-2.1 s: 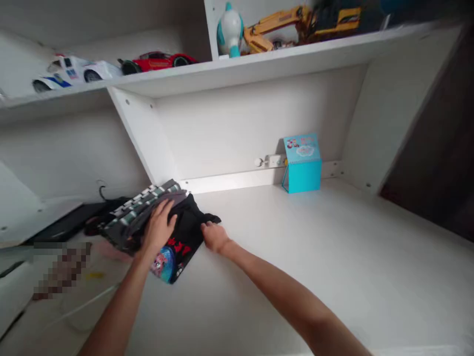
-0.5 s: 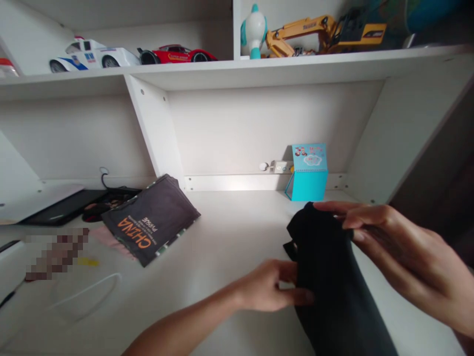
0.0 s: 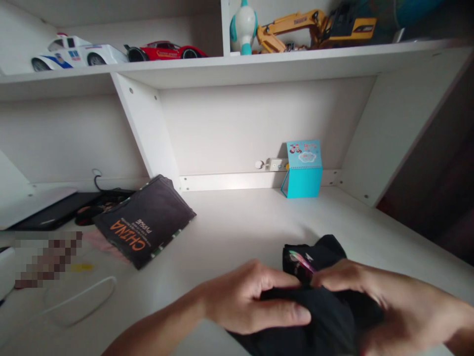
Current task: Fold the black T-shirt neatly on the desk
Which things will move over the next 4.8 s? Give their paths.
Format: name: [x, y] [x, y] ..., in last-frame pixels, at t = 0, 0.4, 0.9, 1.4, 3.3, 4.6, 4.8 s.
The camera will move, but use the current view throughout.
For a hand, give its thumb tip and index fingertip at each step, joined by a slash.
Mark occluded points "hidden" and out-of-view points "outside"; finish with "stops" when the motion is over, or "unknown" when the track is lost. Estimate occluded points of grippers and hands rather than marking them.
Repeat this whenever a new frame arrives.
black T-shirt with colorful print: [318, 302] [329, 296] [289, 139] [287, 268] [287, 268] [267, 255] [267, 255]
left hand: [310, 329]/[281, 326] [229, 288]/[213, 290] [205, 128]/[210, 124] [242, 290]/[250, 273] [245, 229]/[240, 216] unknown

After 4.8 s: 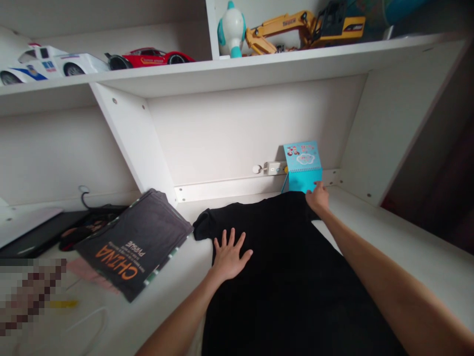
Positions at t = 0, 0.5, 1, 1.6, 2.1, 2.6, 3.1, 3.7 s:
black T-shirt with colorful print: [278, 277] [264, 277] [264, 277] [264, 277] [264, 277] [264, 277] [264, 277] [267, 270]
right hand: [305, 192]/[308, 186] [273, 227]/[276, 215] [268, 223]/[271, 213] unknown

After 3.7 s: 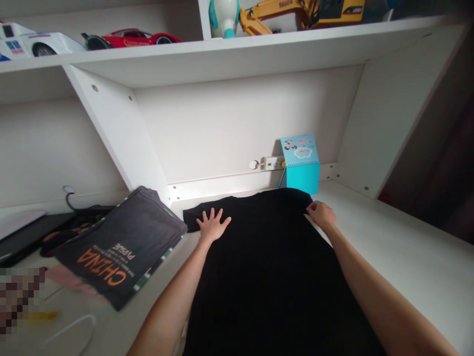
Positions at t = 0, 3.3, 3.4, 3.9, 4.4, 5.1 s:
black T-shirt with colorful print: [267, 269] [297, 276] [297, 276] [275, 271] [280, 260] [282, 276]
right hand: [309, 208]/[309, 209] outside/[270, 333] outside [211, 205]/[213, 201] [213, 202]/[216, 199] [212, 207]/[217, 199]

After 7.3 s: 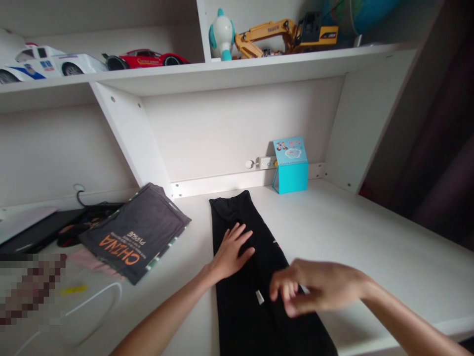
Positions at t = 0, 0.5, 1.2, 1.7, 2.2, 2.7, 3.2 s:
black T-shirt with colorful print: [256, 272] [246, 242] [242, 244] [242, 244] [257, 271] [250, 236] [247, 238]
left hand: [252, 250]/[254, 233] [263, 277]/[265, 247] [262, 273]/[265, 248] [262, 311]/[263, 264] [233, 293]/[246, 288] [223, 209]/[222, 207] [237, 222]/[231, 212]
right hand: [290, 315]/[273, 306] [247, 193]/[249, 192] [228, 207]/[226, 201] [306, 345]/[276, 285] [303, 265]/[294, 270] [254, 201]/[253, 196] [236, 227]/[237, 214]

